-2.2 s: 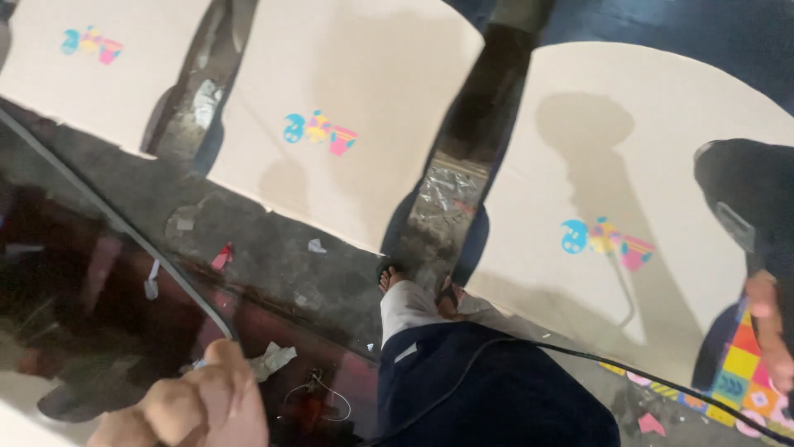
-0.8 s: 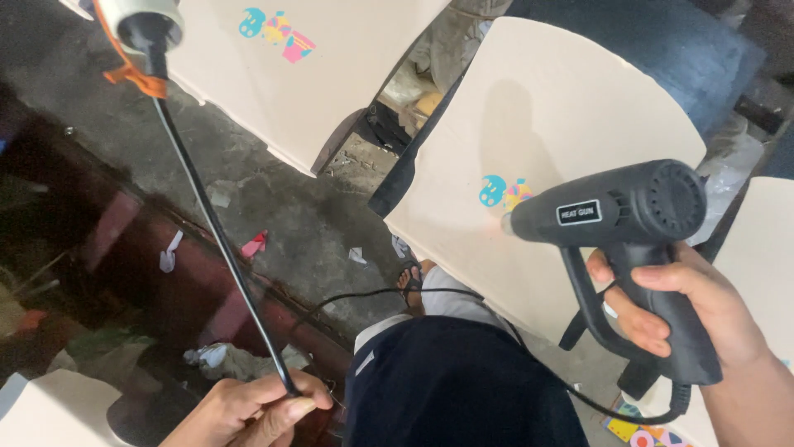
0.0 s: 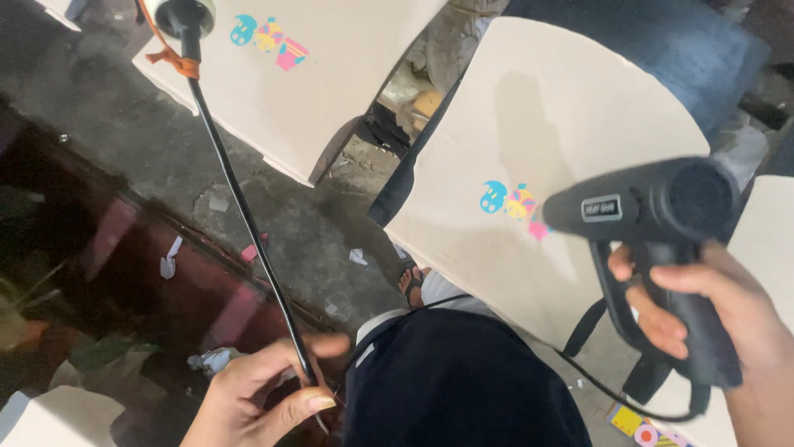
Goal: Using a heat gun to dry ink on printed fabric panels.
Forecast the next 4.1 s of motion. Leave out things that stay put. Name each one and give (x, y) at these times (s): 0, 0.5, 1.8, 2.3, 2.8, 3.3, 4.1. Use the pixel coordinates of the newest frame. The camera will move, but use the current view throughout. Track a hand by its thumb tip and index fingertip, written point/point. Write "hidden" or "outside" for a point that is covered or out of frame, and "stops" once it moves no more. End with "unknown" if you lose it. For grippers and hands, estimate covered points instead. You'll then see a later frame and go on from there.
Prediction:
black heat gun: (651, 226) (644, 198) (603, 212) (594, 231) (650, 242) (677, 257) (628, 239)
power cord with white extension socket: (181, 15) (168, 10) (150, 20) (134, 33) (187, 23) (193, 16) (191, 31)
left hand: (331, 396)/(339, 356) (347, 350)/(339, 348) (270, 340)/(311, 374) (281, 336)/(296, 309) (344, 326)/(348, 324) (347, 331)/(352, 328) (337, 339)/(361, 339)
right hand: (658, 274)/(621, 270) (632, 243)/(616, 225) (602, 254)/(579, 241) (612, 275)/(579, 272) (658, 290)/(625, 291) (677, 308)/(642, 315) (635, 284)/(604, 267)

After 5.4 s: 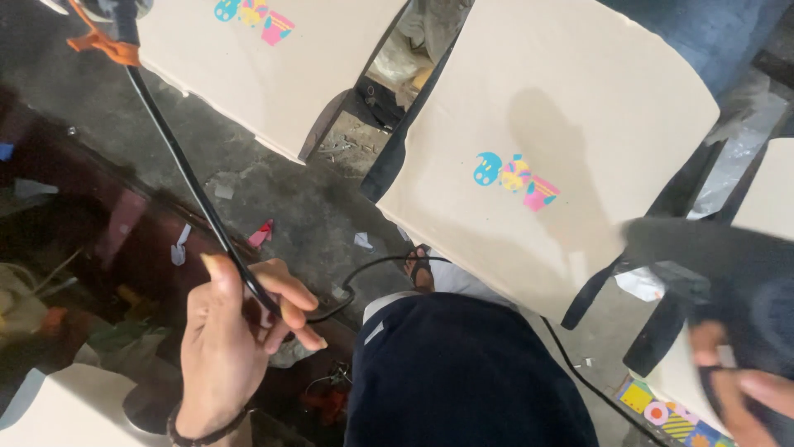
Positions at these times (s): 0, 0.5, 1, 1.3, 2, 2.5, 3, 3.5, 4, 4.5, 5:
black heat gun: hidden hidden (778, 291) (603, 175) (477, 82) outside outside outside outside outside outside
power cord with white extension socket: (114, 10) outside outside outside outside (49, 61) outside outside outside outside outside
left hand: (220, 261)/(312, 303) outside/(14, 366) (73, 300)/(93, 282) outside outside (51, 128)/(53, 124) outside/(51, 12) outside outside outside outside

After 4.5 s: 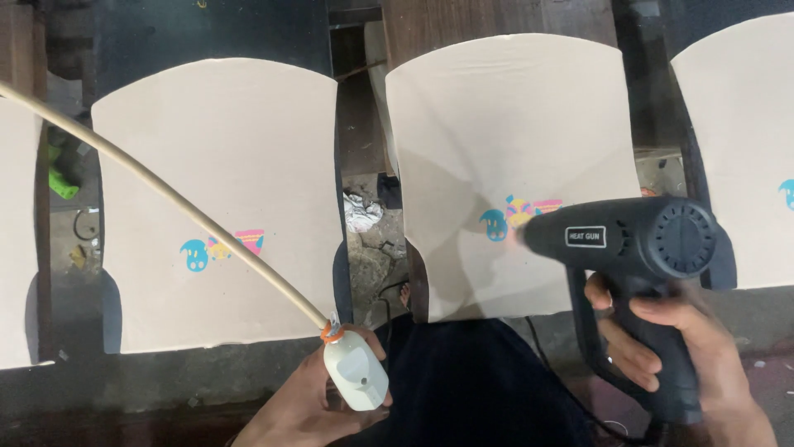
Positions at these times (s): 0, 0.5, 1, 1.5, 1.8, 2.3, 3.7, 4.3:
black heat gun: (633, 255) (636, 215) (637, 211) (622, 243) (620, 242) (707, 217) (705, 257) (619, 229)
power cord with white extension socket: (356, 369) (358, 372) (373, 365) (389, 371) (394, 367) (407, 372) (444, 389) (422, 369)
left hand: (390, 411)/(383, 362) (392, 413)/(386, 365) (403, 411)/(401, 359) (418, 413)/(416, 361) (423, 408)/(422, 361) (439, 413)/(434, 365) (490, 427)/(470, 374) (475, 400)/(448, 349)
right hand: (632, 300)/(594, 262) (624, 262)/(600, 215) (626, 249)/(601, 205) (625, 285)/(589, 276) (626, 290)/(594, 284) (688, 258)/(661, 203) (718, 310)/(685, 323) (623, 273)/(615, 290)

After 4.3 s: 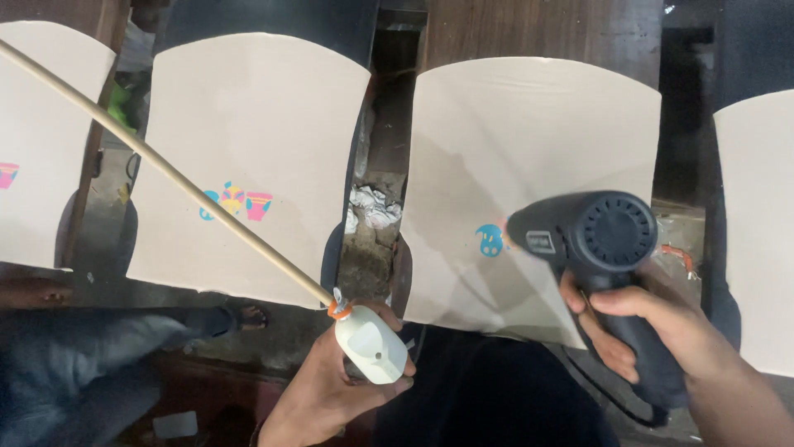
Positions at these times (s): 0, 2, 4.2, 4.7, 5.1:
power cord with white extension socket: (370, 344) (362, 338) (290, 349) (272, 358) (270, 366)
left hand: (412, 386)/(400, 332) (388, 399)/(388, 329) (321, 372)/(316, 352) (300, 379)/(299, 336) (299, 390)/(294, 347)

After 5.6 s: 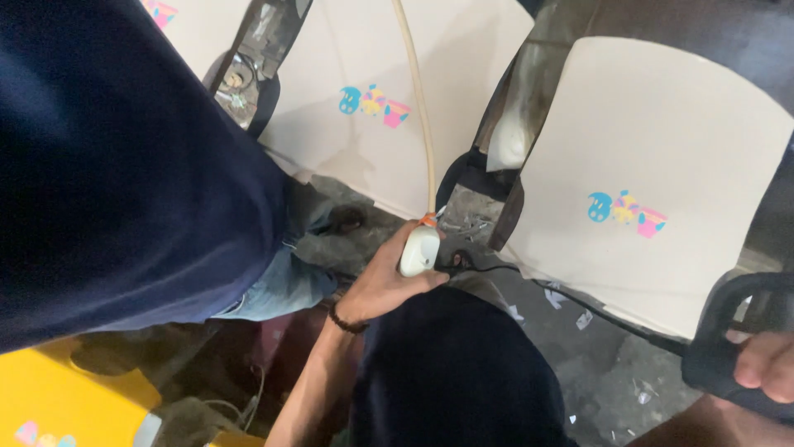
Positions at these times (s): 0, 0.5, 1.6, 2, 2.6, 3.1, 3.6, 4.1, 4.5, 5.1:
black heat gun: (742, 348) (717, 350) (362, 53) (360, 12) (346, 16) (341, 41) (323, 26) (316, 19) (351, 38) (330, 29)
power cord with white extension socket: (419, 251) (404, 253) (138, 134) (116, 78) (85, 44) (78, 31) (73, 30) (71, 28) (76, 28) (70, 27)
left hand: (446, 276)/(442, 243) (427, 283)/(429, 231) (179, 116)/(157, 139) (154, 68)/(135, 86) (128, 41)/(107, 56) (120, 31)/(102, 45) (112, 31)/(98, 44) (112, 31)/(95, 42) (115, 30)/(101, 43) (110, 32)/(92, 42)
right hand: outside/(781, 406) outside/(785, 367) (371, 26)/(374, 114) outside/(366, 85) outside/(348, 76) (333, 14)/(341, 106) outside/(322, 79) outside/(325, 50) (344, 19)/(350, 77) outside/(331, 97)

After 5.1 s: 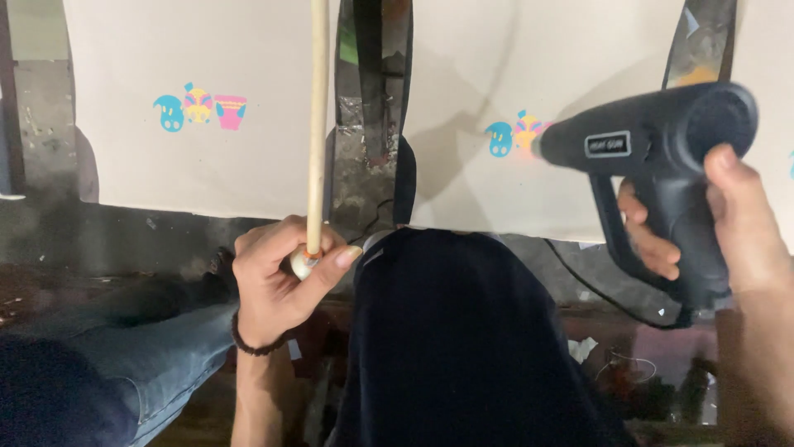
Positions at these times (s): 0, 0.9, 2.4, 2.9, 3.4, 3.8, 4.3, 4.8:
black heat gun: (664, 155) (690, 152) (624, 230) (713, 164) (654, 157) (720, 247) (183, 173) (136, 98)
power cord with white extension socket: (305, 262) (325, 257) (342, 306) (392, 334) (375, 392) (282, 406) outside outside
left hand: (355, 248)/(331, 265) (375, 245)/(349, 259) (388, 289)/(363, 303) (436, 309)/(414, 328) (410, 358)/(399, 380) (310, 388)/(319, 387) outside outside
right hand: (719, 154)/(639, 221) (749, 148)/(657, 202) (677, 230)/(616, 283) (764, 183)/(686, 223) (698, 157)/(645, 207) (701, 133)/(648, 175) (154, 156)/(228, 203) (98, 49)/(189, 157)

